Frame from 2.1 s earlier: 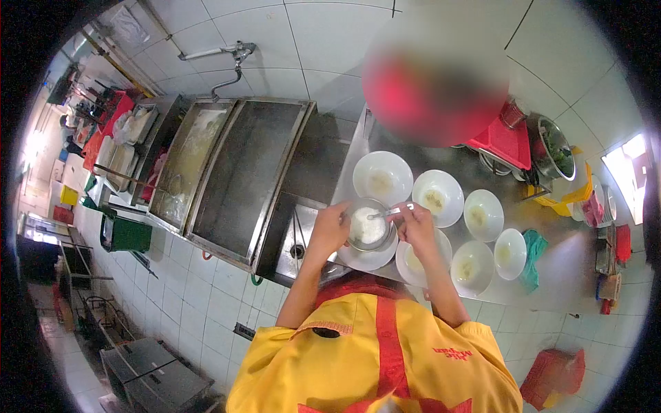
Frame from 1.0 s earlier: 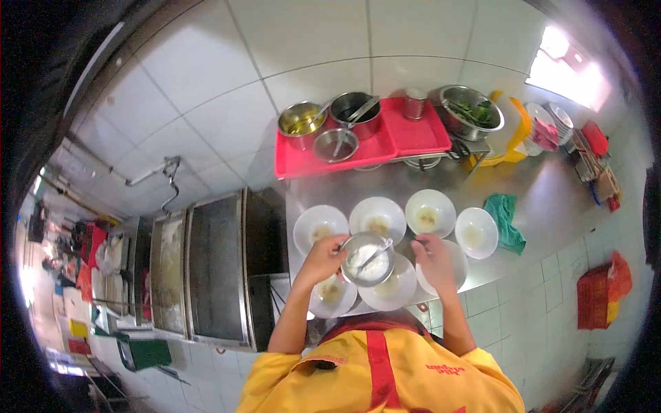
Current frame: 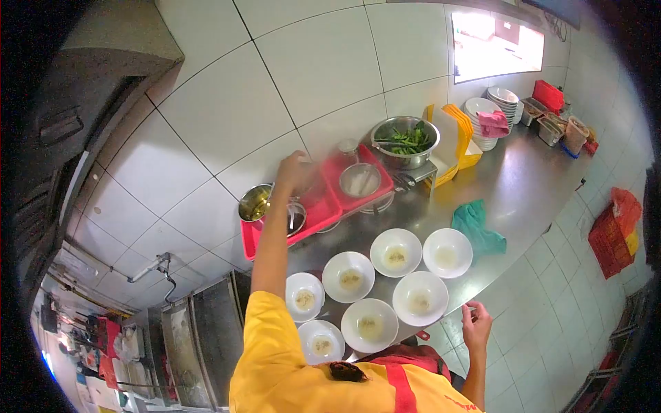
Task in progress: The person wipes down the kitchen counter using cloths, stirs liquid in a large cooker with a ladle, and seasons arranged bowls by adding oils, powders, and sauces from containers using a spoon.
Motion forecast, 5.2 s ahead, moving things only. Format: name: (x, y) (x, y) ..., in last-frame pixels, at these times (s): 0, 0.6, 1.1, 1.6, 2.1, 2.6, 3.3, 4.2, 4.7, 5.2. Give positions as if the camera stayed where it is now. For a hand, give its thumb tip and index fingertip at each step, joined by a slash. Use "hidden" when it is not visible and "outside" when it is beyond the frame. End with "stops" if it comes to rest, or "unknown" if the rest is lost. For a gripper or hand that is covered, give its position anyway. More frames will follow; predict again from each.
steel pot of dark sauce: (303, 178) (301, 176) (299, 159) (333, 284) (312, 351) (301, 357) (287, 374) (281, 378) (312, 358) (326, 348)
metal sauce measuring spoon: hidden hidden (310, 151) (347, 276) (327, 309) (310, 334) (299, 329) (321, 342) (335, 334) (351, 324)
left hand: (320, 168)/(301, 153) (309, 189)/(301, 153) (312, 175)/(296, 131) (343, 314)/(325, 257) (335, 372)/(304, 332) (324, 374)/(289, 340) (313, 387)/(267, 359) (305, 390)/(257, 367) (334, 376)/(299, 339) (346, 372)/(319, 329)
right hand: (466, 306)/(468, 306) (458, 317)/(462, 316) (458, 319)/(461, 317) (389, 300)/(391, 294) (327, 342)/(324, 334) (305, 331)/(307, 329) (296, 314)/(297, 316) (339, 346)/(328, 345) (327, 355)/(317, 350) (354, 316)/(350, 318)

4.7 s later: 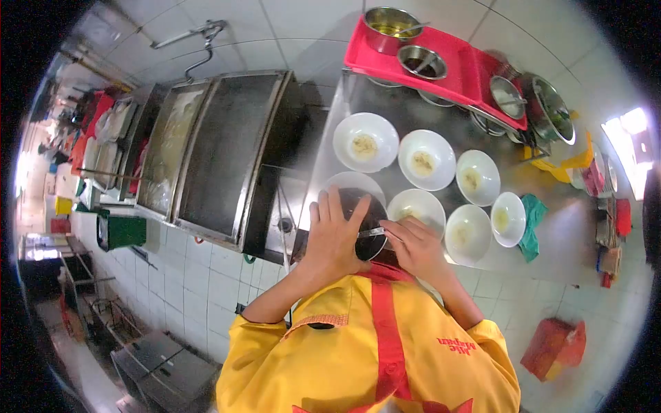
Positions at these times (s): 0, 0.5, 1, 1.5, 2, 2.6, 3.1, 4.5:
steel pot of dark sauce: (356, 223) (379, 222) (362, 216) (371, 218) (419, 231) (438, 232) (434, 228) (430, 231)
metal sauce measuring spoon: (393, 211) (426, 215) (431, 226) (428, 232) (456, 237) (491, 244) (482, 242) (448, 232)
left hand: (366, 260)/(366, 194) (379, 262)/(395, 197) (363, 251)/(368, 187) (369, 254)/(377, 189) (409, 268)/(442, 211) (425, 266)/(461, 213) (419, 261)/(452, 206) (417, 266)/(449, 210)
right hand: (389, 235)/(386, 222) (444, 212)/(435, 209) (449, 235)/(444, 230) (435, 258)/(436, 244) (448, 255)/(451, 244) (512, 250)/(503, 246) (490, 260)/(490, 251) (451, 241)/(458, 235)

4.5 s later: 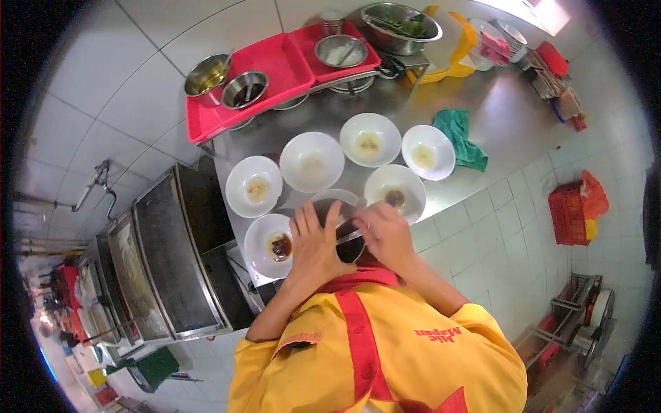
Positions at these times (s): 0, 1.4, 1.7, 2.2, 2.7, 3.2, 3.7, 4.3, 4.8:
steel pot of dark sauce: (335, 229) (316, 196) (314, 203) (307, 219) (308, 219) (306, 218) (298, 223) (284, 245) (275, 251)
metal sauce measuring spoon: (349, 220) (359, 175) (378, 138) (385, 140) (384, 138) (331, 224) (335, 223) (330, 159) (323, 160)
left hand: (350, 264)/(336, 200) (336, 225)/(304, 163) (335, 231)/(304, 170) (331, 246)/(295, 187) (331, 246)/(296, 187) (329, 245)/(301, 188) (323, 249)/(286, 194) (314, 268)/(266, 218) (307, 273)/(256, 229)
right hand: (358, 226)/(360, 216) (380, 171)/(378, 176) (399, 140)/(396, 146) (403, 145)/(401, 143) (406, 147)/(403, 143) (354, 217)/(351, 213) (352, 215)/(349, 218) (347, 158)/(345, 161) (348, 168)/(337, 160)

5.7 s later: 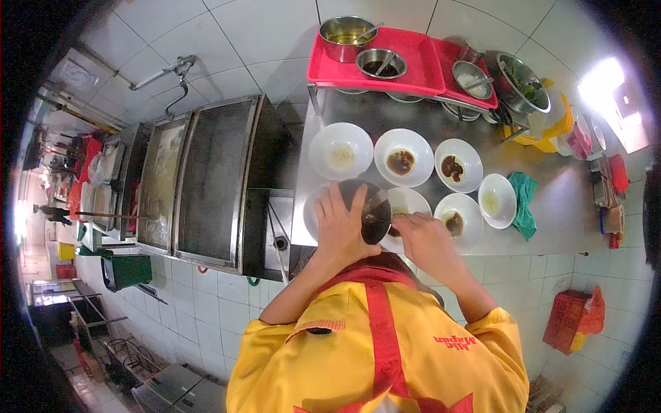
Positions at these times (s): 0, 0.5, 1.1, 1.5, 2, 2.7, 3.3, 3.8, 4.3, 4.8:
steel pot of dark sauce: (360, 212) (352, 212) (317, 227) (292, 237) (294, 233) (337, 213) (425, 128) (428, 22) (417, 31) (439, 47)
metal sauce measuring spoon: (386, 219) (382, 223) (360, 155) (351, 149) (348, 153) (371, 207) (419, 77) (437, 19) (427, 30) (445, 42)
left hand: (376, 245)/(363, 184) (367, 245)/(349, 182) (340, 255)/(304, 199) (319, 261)/(273, 214) (320, 258)/(274, 209) (354, 246)/(331, 181) (413, 165)/(431, 86) (433, 37)/outside (417, 43)/(420, 4) (435, 43)/(454, 18)
right hand: (402, 228)/(400, 225) (398, 216)/(396, 221) (383, 154)/(382, 158) (370, 151)/(368, 150) (367, 164)/(358, 155) (402, 199)/(401, 200) (500, 235)/(496, 243) (433, 334)/(430, 339) (425, 332)/(421, 338) (463, 296)/(461, 301)

